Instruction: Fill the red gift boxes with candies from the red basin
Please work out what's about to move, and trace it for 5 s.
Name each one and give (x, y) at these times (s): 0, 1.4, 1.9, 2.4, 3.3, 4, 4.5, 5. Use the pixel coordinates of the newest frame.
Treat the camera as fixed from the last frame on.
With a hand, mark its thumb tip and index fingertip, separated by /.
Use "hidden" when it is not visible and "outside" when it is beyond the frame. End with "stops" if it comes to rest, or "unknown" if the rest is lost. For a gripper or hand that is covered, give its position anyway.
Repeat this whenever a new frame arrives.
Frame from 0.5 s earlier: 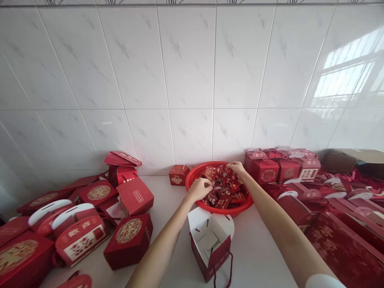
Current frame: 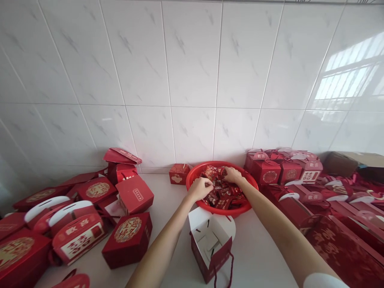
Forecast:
handful of red wrapped candies: hidden (223, 182) (227, 175) (261, 173) (248, 178) (220, 201) (212, 230) (210, 252)
left hand: (211, 187)/(215, 188) (222, 193)/(220, 188) (221, 186)/(221, 189) (200, 175)/(206, 174) unknown
right hand: (222, 174)/(223, 171) (218, 166)/(217, 167) (229, 159)/(229, 159) (259, 162)/(259, 166) (251, 164)/(251, 170) (218, 181)/(218, 184) (211, 213)/(215, 222) (208, 215)/(206, 222)

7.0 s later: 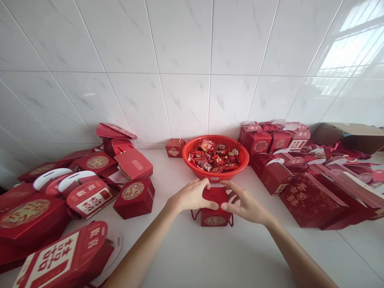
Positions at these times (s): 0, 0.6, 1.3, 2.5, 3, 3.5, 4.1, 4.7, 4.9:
red gift box with cord handles and round emblem: (215, 208) (221, 204) (355, 127) (319, 137) (318, 138) stops
red gift box with round gold emblem: (134, 198) (134, 198) (134, 198) (134, 198) (134, 198) (134, 198) (139, 201) (187, 185) (196, 189)
left hand: (218, 208)/(208, 193) (227, 198)/(218, 195) (236, 203)/(237, 200) (231, 206)/(231, 210) (231, 206)/(232, 210) (232, 208)/(234, 210) (156, 178)/(144, 168) (187, 199)/(180, 168) (195, 196)/(188, 166)
right hand: (221, 205)/(218, 184) (218, 213)/(221, 192) (351, 116)/(361, 106) (313, 129)/(316, 128) unknown

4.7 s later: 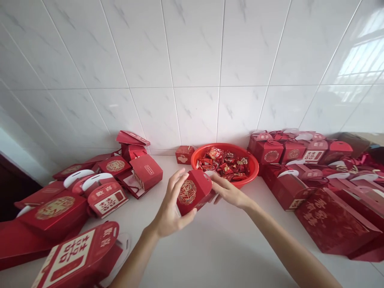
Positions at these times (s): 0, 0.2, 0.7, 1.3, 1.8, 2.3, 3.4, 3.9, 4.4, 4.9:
red gift box with round gold emblem: (194, 192) (203, 197) (213, 217) (208, 222) (211, 214) stops
left hand: (193, 206)/(188, 175) (202, 204)/(196, 173) (215, 204)/(219, 190) (198, 190)/(206, 195) (202, 221)/(207, 188) (203, 183)/(205, 176) (228, 150)/(226, 155) (219, 169)/(226, 165) (225, 164)/(225, 163) (230, 168)/(229, 167)
right hand: (206, 182)/(200, 184) (215, 184)/(212, 188) (219, 200)/(224, 206) (215, 202)/(223, 208) (230, 211)/(222, 203) (223, 171)/(226, 165) (234, 151)/(234, 151) (241, 149)/(243, 150) stops

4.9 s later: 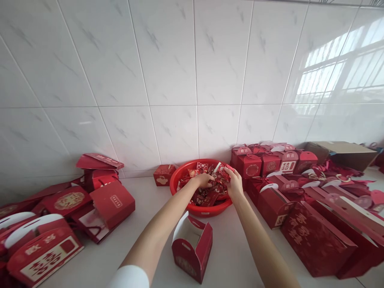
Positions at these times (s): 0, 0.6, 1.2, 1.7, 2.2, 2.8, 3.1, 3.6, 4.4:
handful of red wrapped candies: (222, 176) (222, 176) (204, 191) (199, 196) (181, 228) (187, 251) (187, 251) (187, 251) hidden
left hand: (214, 187)/(213, 186) (216, 178)/(215, 181) (192, 219)/(200, 220) (190, 241)/(206, 221) (182, 274)/(199, 232) (181, 268)/(196, 208) (176, 259)/(189, 209) (172, 265)/(185, 223) (184, 242)/(189, 222)
right hand: (223, 168)/(226, 168) (225, 167)/(227, 167) (204, 183)/(203, 177) (201, 192)/(199, 186) (182, 228)/(182, 222) (197, 232)/(194, 220) (211, 243)/(199, 222) (200, 230)/(195, 227) (190, 240)/(196, 238)

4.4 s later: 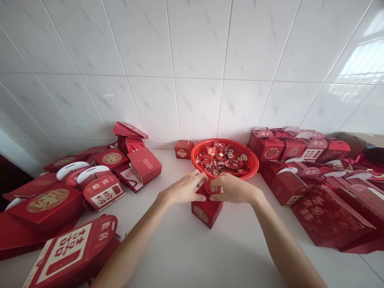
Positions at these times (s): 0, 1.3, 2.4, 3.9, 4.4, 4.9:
red gift box with round gold emblem: (207, 206) (221, 210) (287, 158) (279, 164) (284, 161) (284, 161)
red gift box with cream double-happiness panel: (75, 251) (75, 251) (75, 251) (75, 251) (75, 251) (91, 252)
left hand: (206, 199)/(209, 186) (224, 195)/(219, 203) (223, 191)/(223, 191) (224, 200)/(225, 199) (175, 161)/(175, 159) (136, 201)/(133, 198)
right hand: (211, 198)/(216, 197) (216, 208)/(220, 194) (277, 146)/(286, 142) (262, 152)/(270, 145) (215, 214)/(211, 207) (206, 223)/(199, 215)

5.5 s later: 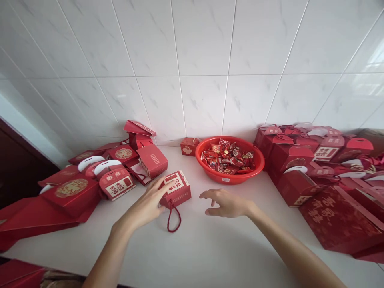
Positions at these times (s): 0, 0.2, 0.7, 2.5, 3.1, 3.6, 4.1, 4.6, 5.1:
red gift box with cream double-happiness panel: (175, 190) (182, 185) (202, 198) (216, 204) stops
handful of red wrapped candies: hidden hidden hidden hidden (236, 157) (236, 151) (231, 150) (229, 155) (232, 153)
left hand: (162, 204)/(175, 181) (174, 186)/(178, 184) (196, 179)/(188, 192) (207, 213)/(210, 176) (224, 176)/(228, 168) (227, 161)/(224, 156) (234, 156)/(232, 151) (233, 148)/(235, 154) (230, 145)/(230, 149)
right hand: (205, 214)/(198, 200) (197, 210)/(197, 196) (205, 197)/(219, 196) unknown

